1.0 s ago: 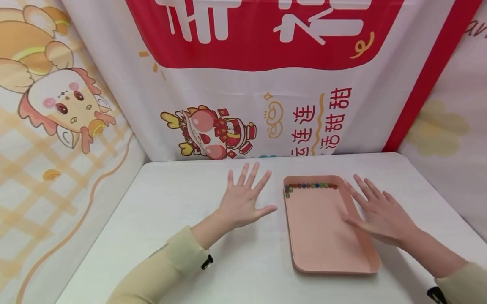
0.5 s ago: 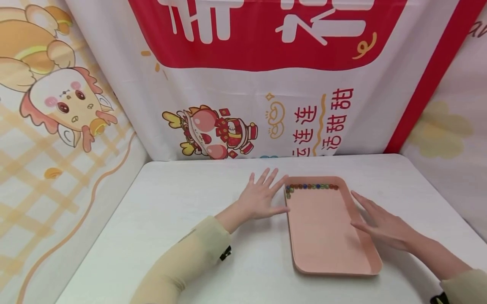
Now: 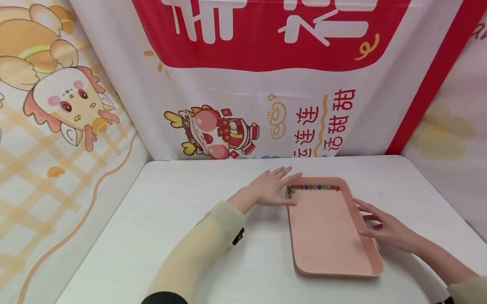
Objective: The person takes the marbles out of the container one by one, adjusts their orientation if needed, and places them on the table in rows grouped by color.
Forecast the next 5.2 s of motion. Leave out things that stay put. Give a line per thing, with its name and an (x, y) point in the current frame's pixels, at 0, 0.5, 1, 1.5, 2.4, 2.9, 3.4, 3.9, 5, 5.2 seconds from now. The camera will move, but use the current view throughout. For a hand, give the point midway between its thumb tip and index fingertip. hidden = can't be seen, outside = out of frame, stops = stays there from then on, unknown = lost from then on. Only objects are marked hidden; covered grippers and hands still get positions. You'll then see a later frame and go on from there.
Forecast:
green glass marble: (290, 197) (290, 197) (290, 197) hidden hidden hidden hidden (270, 185) (224, 189) (221, 190)
left hand: (295, 188) (293, 190) (293, 193) (292, 195) (292, 198) (293, 192) (284, 185) (268, 186) (222, 189) (219, 190)

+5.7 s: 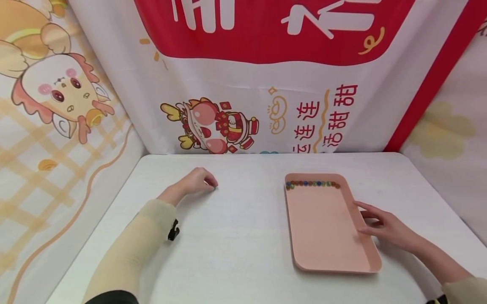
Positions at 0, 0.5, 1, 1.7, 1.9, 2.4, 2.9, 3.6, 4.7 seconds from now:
left hand: (212, 187) (212, 187) (229, 181) (263, 179) (270, 179) (284, 178) (291, 183) (292, 187) (291, 189)

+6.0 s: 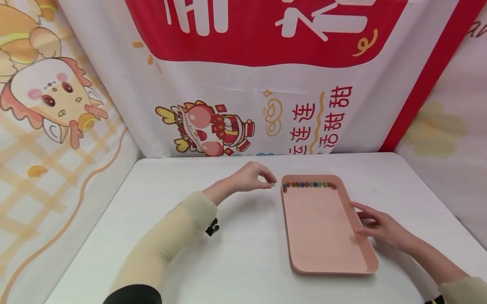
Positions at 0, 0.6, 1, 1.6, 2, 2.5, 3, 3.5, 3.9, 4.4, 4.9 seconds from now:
green glass marble: (273, 184) (250, 181) (235, 182) (219, 185) (217, 190) stops
left hand: (270, 185) (248, 182) (233, 182) (216, 184) (214, 189) (216, 191) (216, 192) (216, 190) (220, 182) (243, 181) (266, 176)

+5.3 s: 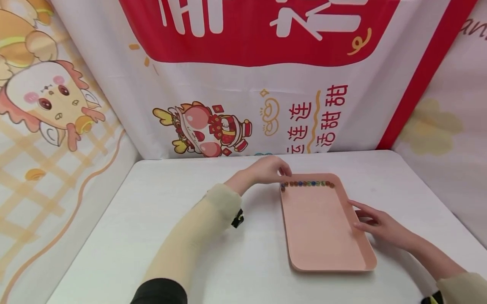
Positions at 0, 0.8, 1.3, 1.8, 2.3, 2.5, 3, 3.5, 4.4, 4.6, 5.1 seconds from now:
green glass marble: (309, 183) hidden hidden hidden (310, 188) (310, 190) (308, 188) (298, 187) (254, 181) (245, 179) (230, 180)
left hand: (286, 180) (309, 184) (307, 185) (305, 187) (304, 190) (306, 190) (305, 189) (296, 188) (252, 181) (243, 179) (227, 180)

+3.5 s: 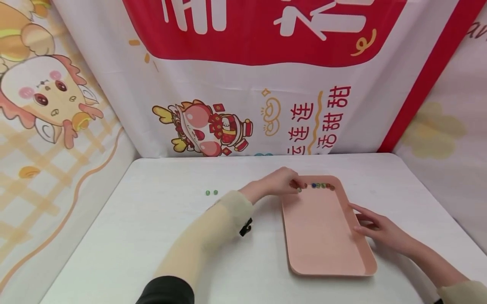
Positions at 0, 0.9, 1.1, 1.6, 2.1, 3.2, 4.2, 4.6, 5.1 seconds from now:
green glass marble: (299, 189) (255, 182) (245, 180) (230, 180) (223, 186) (224, 193) stops
left hand: (297, 190) (252, 182) (243, 180) (227, 181) (221, 186) (222, 193) (236, 182) (266, 182) (292, 179)

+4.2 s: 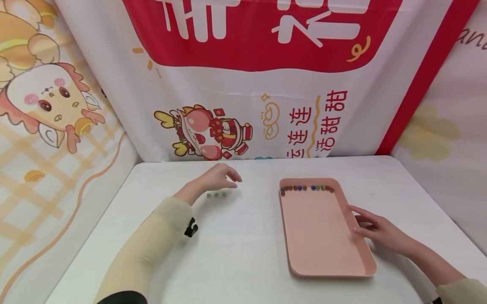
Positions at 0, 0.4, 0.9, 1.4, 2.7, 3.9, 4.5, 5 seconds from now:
green glass marble: (318, 187) (318, 187) (318, 187) (318, 187) (318, 189) (318, 193) (308, 191) (287, 186)
left hand: (236, 184) (265, 183) (290, 181) (306, 182) (313, 191) (316, 193) (306, 193) (284, 187)

